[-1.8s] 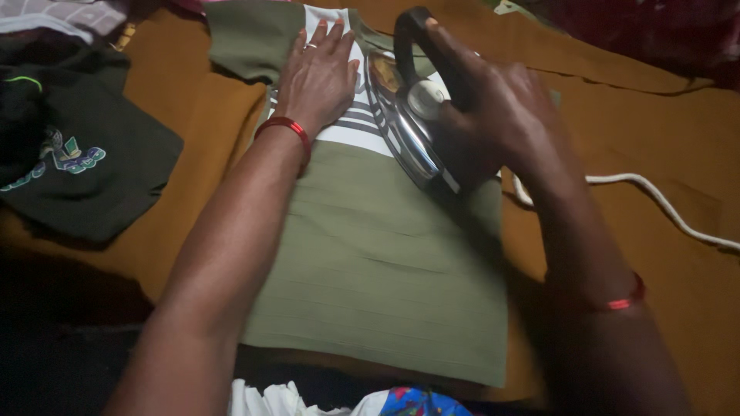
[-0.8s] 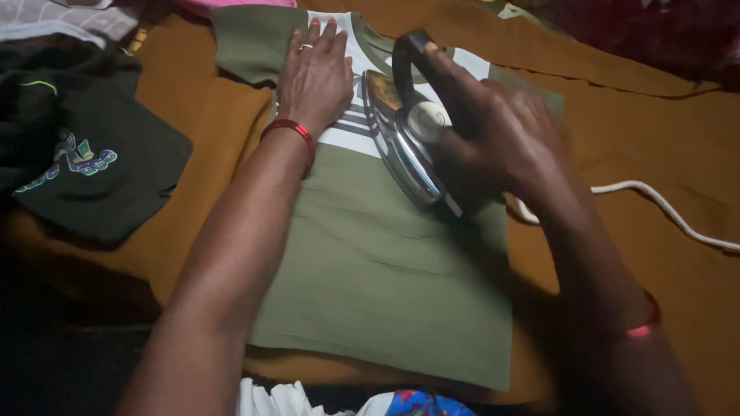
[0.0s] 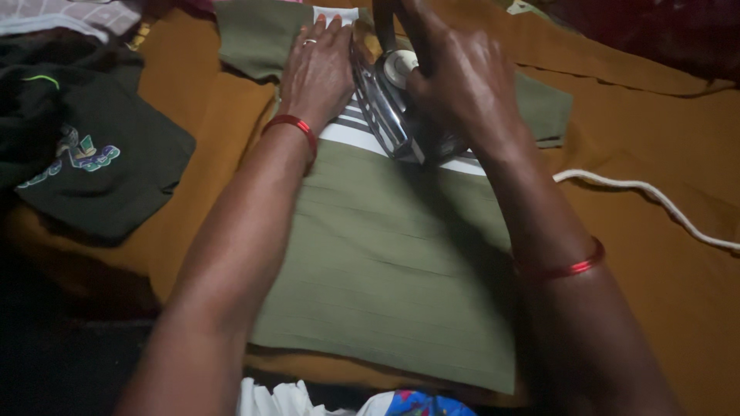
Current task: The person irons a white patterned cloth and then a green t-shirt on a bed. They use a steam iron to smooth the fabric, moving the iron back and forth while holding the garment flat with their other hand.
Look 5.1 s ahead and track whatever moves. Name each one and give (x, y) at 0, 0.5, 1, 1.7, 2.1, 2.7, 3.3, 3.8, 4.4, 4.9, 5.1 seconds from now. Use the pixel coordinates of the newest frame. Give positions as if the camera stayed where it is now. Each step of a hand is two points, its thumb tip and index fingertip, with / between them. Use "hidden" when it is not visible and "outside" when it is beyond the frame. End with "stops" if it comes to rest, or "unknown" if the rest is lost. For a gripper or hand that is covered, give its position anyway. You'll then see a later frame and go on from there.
chrome iron with black handle: (401, 86) (418, 113) (434, 155) (430, 178) (483, 160) (499, 118) (501, 144) (501, 200) (490, 122) (494, 134) (489, 157)
right hand: (418, 75)/outside (430, 115)/(432, 22) (461, 158)/(446, 66) (457, 186)/(436, 97) (503, 158)/(516, 78) (505, 103)/(546, 25) (511, 134)/(550, 59) (512, 202)/(540, 116) (497, 107)/(537, 32) (501, 126)/(537, 51) (498, 152)/(525, 76)

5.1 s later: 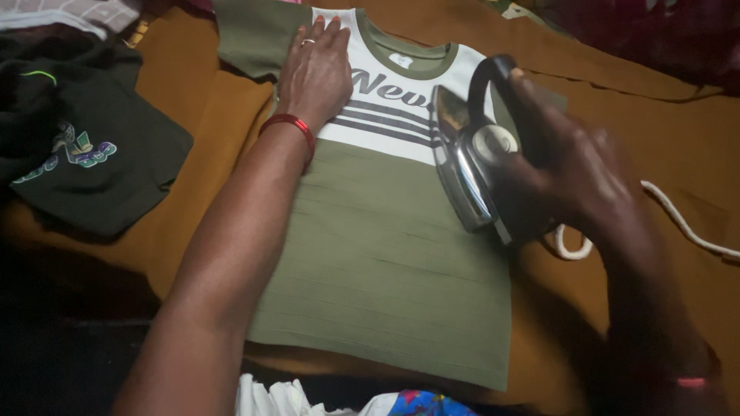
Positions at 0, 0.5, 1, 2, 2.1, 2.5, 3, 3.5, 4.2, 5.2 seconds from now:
chrome iron with black handle: (489, 158) (457, 143) (458, 134) (496, 113) (497, 118) (489, 163) (461, 152) (421, 110) (478, 133) (482, 102)
left hand: (343, 57)/(341, 28) (344, 56)/(342, 27) (342, 55)/(342, 26) (392, 82)/(385, 48) (387, 79)/(379, 46) (380, 76)/(371, 39) (358, 57)/(348, 24) (357, 51)/(349, 21) (362, 55)/(346, 23) (386, 49)/(350, 8)
right hand: (498, 153)/(525, 78) (477, 147)/(481, 57) (464, 131)/(488, 44) (507, 97)/(548, 17) (505, 104)/(547, 26) (493, 168)/(524, 80) (480, 152)/(487, 68) (440, 107)/(439, 13) (490, 116)/(530, 42) (500, 88)/(538, 12)

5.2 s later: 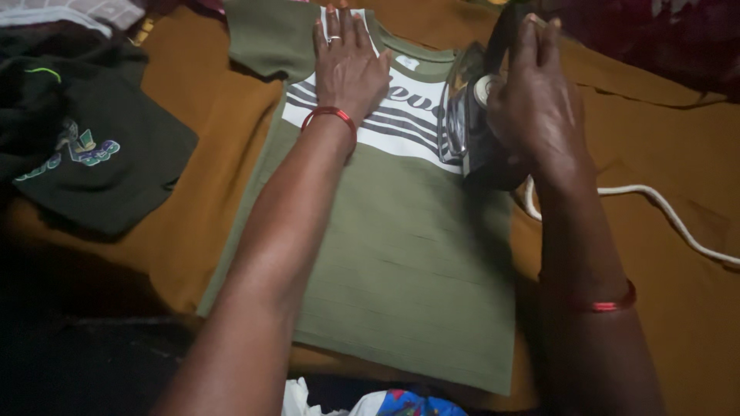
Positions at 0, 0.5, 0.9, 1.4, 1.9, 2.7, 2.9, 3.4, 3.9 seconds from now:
chrome iron with black handle: (484, 106) (479, 84) (477, 113) (477, 114) (471, 102) (475, 129) (467, 119) (476, 137) (455, 135)
right hand: (502, 92)/(541, 17) (489, 65)/outside (492, 108)/(520, 24) (497, 104)/(513, 20) (482, 84)/(505, 7) (476, 127)/(486, 51) (463, 114)/(474, 36) (481, 136)/(489, 57) (460, 130)/(461, 56)

